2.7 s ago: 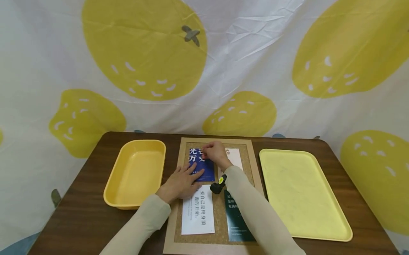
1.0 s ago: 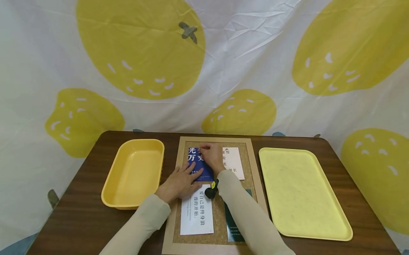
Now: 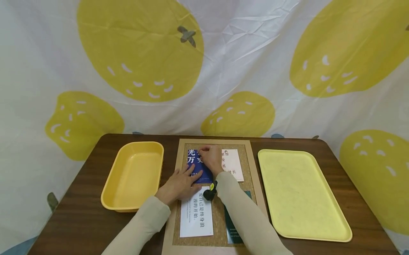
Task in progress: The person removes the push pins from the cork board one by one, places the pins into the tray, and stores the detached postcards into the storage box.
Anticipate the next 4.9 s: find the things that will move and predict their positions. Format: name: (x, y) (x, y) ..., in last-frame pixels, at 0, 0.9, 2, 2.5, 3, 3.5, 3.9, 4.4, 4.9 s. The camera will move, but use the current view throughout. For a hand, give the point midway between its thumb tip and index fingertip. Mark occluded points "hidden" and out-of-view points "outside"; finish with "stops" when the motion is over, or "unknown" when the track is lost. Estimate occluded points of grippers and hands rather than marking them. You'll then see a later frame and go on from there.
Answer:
small metal push pin: (199, 151) (199, 151) (215, 144) (234, 145) (258, 152) (270, 164) stops
right hand: (201, 150) (201, 149) (218, 142) (236, 144) (258, 150) (269, 160) stops

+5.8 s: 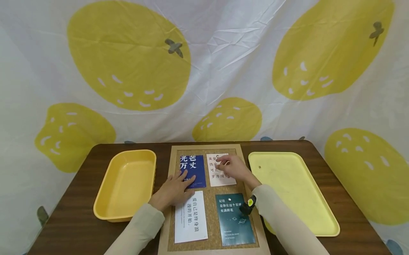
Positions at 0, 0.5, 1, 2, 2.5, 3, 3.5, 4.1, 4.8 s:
right hand: (218, 162) (204, 162) (204, 160) (205, 160) (203, 159) (201, 161) stops

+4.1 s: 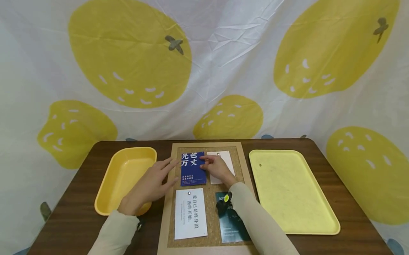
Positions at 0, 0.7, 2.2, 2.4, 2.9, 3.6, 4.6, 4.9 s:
dark blue postcard: (194, 169) (193, 169) (193, 169) (194, 169) (194, 169) (193, 168) (185, 165) (178, 164)
left hand: (183, 167) (129, 171) (117, 178) stops
right hand: (203, 160) (202, 160) (203, 160) (203, 160) (203, 160) (202, 159) (194, 154) (187, 153)

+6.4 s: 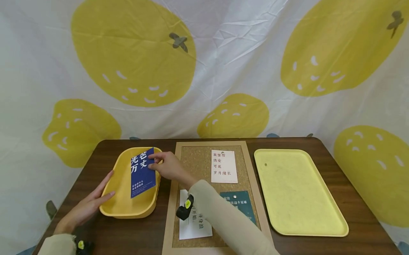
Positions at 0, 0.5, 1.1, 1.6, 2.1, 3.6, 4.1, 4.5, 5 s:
dark blue postcard: (143, 172) (135, 178) (135, 179) (136, 179) (135, 180) (137, 182) stops
right hand: (154, 160) (146, 165) (145, 167) (145, 167) (146, 168) (147, 166) (147, 166) (146, 168) (148, 163)

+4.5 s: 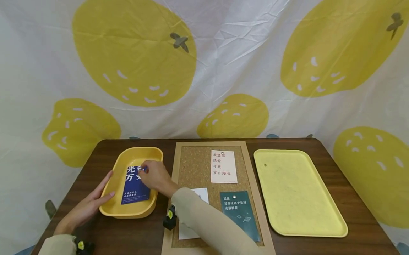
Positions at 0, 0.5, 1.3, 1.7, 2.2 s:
right hand: (146, 168) (148, 163) (179, 151) (197, 148) (218, 146)

